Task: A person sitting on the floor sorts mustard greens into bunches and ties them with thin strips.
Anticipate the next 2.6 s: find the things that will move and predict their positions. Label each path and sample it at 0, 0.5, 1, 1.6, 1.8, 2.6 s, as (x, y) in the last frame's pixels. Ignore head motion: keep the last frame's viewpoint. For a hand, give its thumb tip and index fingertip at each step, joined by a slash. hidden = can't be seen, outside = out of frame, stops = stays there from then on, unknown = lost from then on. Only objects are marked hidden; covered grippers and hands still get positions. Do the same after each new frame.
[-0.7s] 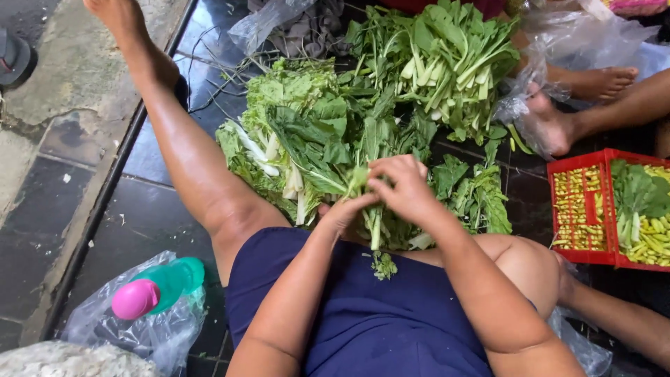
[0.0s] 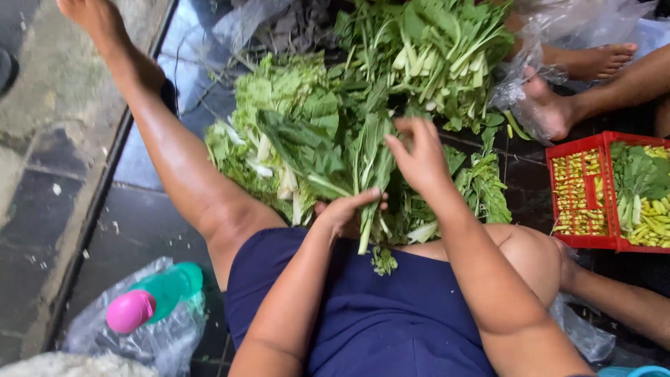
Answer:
bunch of mustard greens: (309, 157) (307, 163) (312, 163) (324, 169) (292, 163) (304, 164)
left hand: (376, 188)/(384, 200) (359, 168)/(368, 185) (365, 192)/(385, 193) (373, 200)/(372, 201) (330, 177)/(342, 184) (344, 174)/(352, 181)
right hand: (385, 139)/(398, 130) (395, 205)/(398, 198) (403, 185)/(402, 187) (393, 203)/(394, 198) (383, 166)/(381, 159) (364, 167)/(385, 166)

